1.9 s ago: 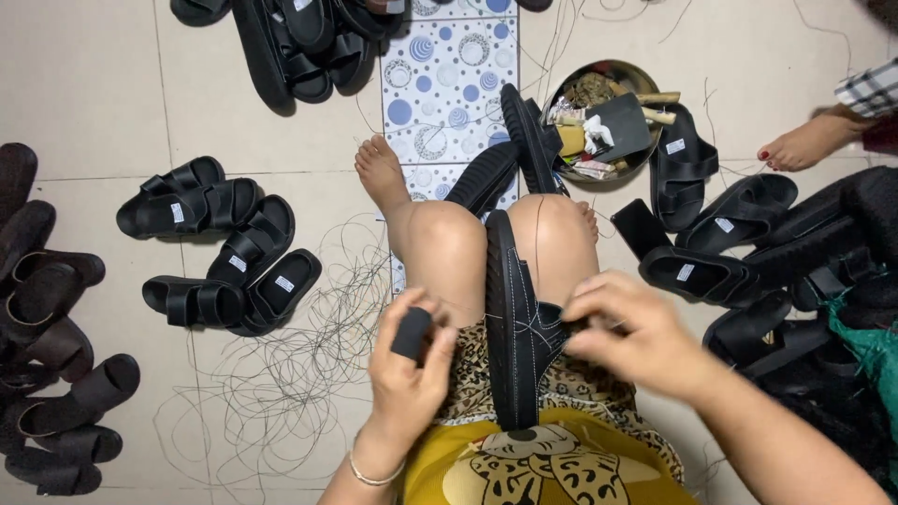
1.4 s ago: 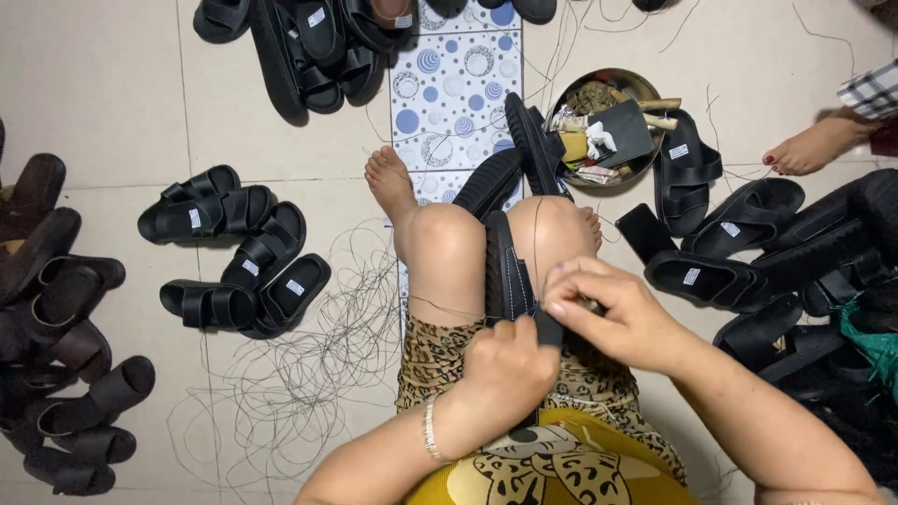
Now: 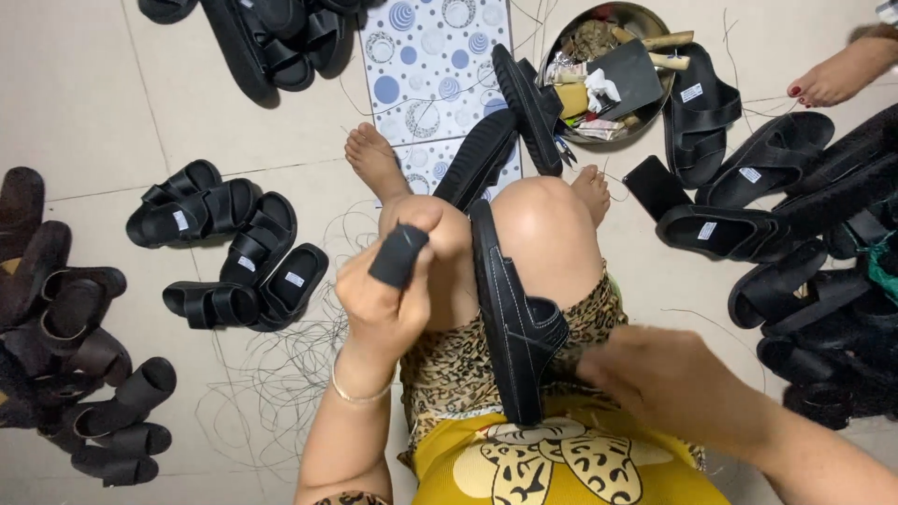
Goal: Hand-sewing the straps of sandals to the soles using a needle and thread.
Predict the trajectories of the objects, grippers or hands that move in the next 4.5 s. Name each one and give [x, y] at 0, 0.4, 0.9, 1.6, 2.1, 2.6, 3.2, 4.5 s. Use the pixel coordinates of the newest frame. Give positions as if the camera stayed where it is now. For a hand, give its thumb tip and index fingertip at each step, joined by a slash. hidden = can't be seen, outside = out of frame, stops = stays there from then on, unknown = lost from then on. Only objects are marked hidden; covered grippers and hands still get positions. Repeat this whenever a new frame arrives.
sewing awl with metal needle: hidden hidden [567, 313] [565, 320] [541, 319] [634, 300] hidden hidden
length of dark sewing thread: [519, 338] [499, 308] [535, 304] [506, 317] [488, 325] [524, 315] [519, 315] [517, 311]
left hand: [425, 245]/[421, 249] [353, 151]/[381, 163] [488, 342]/[471, 254] [507, 353]/[489, 255] [479, 328]/[465, 320] [462, 326]/[458, 290] [448, 315]/[427, 284] [466, 348]/[462, 333]
right hand: [594, 375]/[586, 369] [594, 262]/[597, 317] [576, 340]/[535, 312] [586, 342]/[535, 304] [539, 326]/[531, 294] [668, 311]/[641, 271] [565, 353]/[560, 305] [571, 301]/[564, 298]

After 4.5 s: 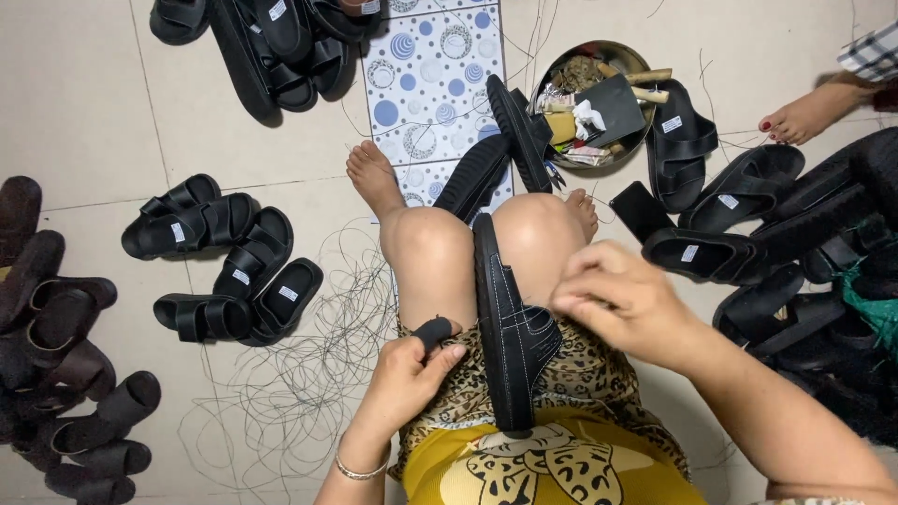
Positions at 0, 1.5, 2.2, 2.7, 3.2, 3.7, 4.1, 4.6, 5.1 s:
sewing awl with metal needle: hidden hidden [597, 342] [684, 227] [553, 319] [516, 313] [520, 314] [612, 337] [629, 333]
length of dark sewing thread: [512, 314] [501, 305] [506, 314] [509, 321] [500, 319] [489, 317] [481, 316] [514, 315] [509, 307]
left hand: [461, 352]/[457, 337] [274, 313]/[256, 298] [494, 344]/[467, 337] [321, 330]/[319, 316] [498, 356]/[488, 260] [515, 345]/[480, 261] [509, 331]/[493, 332] [429, 302]/[418, 265] [463, 319]/[459, 292]
right hand: [564, 303]/[558, 300] [884, 130]/[893, 113] [552, 363]/[543, 366] [664, 234]/[679, 180] [563, 341]/[527, 318] [521, 316]/[511, 296] [526, 322]/[514, 291] [579, 360]/[611, 375] [592, 359]/[610, 368]

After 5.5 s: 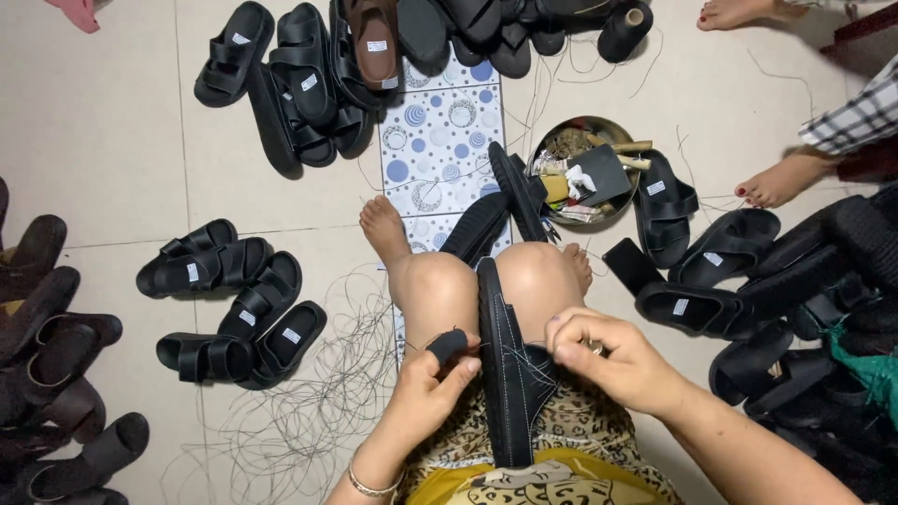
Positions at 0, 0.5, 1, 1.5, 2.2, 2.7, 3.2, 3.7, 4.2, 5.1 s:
sewing awl with metal needle: [592, 349] [578, 363] [545, 387] [559, 363] [577, 329] [618, 297] [661, 262] [578, 301] [504, 335] hidden
left hand: [473, 366]/[478, 346] [473, 357]/[476, 336] [468, 351]/[473, 331] [470, 347]/[473, 333] [473, 374]/[466, 385] [504, 370]/[476, 390] [312, 335]/[308, 319] [494, 386]/[493, 295] [512, 370]/[486, 284] [477, 351]/[474, 312]
right hand: [560, 351]/[562, 365] [547, 373]/[542, 372] [551, 372]/[557, 381] [537, 353]/[530, 339] [543, 334]/[530, 286] [545, 343]/[532, 377] [649, 267]/[653, 220] [561, 363]/[520, 341] [509, 336]/[505, 320] [566, 354]/[536, 334]

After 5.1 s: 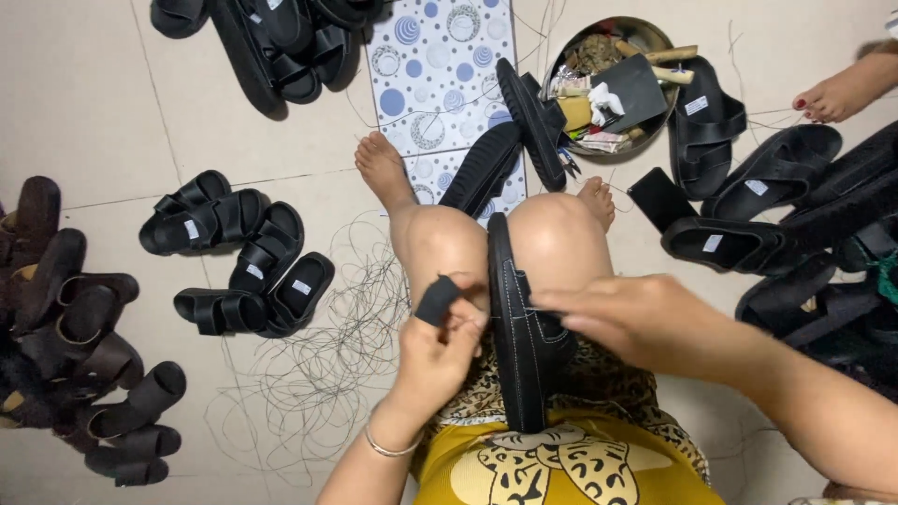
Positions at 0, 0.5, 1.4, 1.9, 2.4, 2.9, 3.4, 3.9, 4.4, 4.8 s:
sewing awl with metal needle: hidden hidden [567, 314] [631, 309] [634, 276] [553, 310] [547, 304] [541, 297] [653, 301] [608, 349]
length of dark sewing thread: [511, 316] [509, 314] [505, 310] [506, 304] [509, 300] [502, 302] [495, 305] [487, 309] [518, 303] [523, 319]
left hand: [478, 322]/[474, 281] [493, 328]/[474, 281] [444, 321]/[419, 265] [425, 303]/[426, 278] [328, 297]/[332, 278] [497, 328]/[491, 279] [517, 358]/[489, 257] [452, 371]/[460, 366] [422, 307]/[425, 289] [462, 319]/[446, 289]
right hand: [576, 327]/[542, 305] [546, 318]/[535, 299] [591, 319]/[541, 285] [599, 323]/[584, 318] [613, 294]/[594, 233] [588, 326]/[544, 305] [587, 330]/[541, 294] [542, 312]/[532, 277] [628, 328]/[592, 282] [565, 362]/[550, 378]

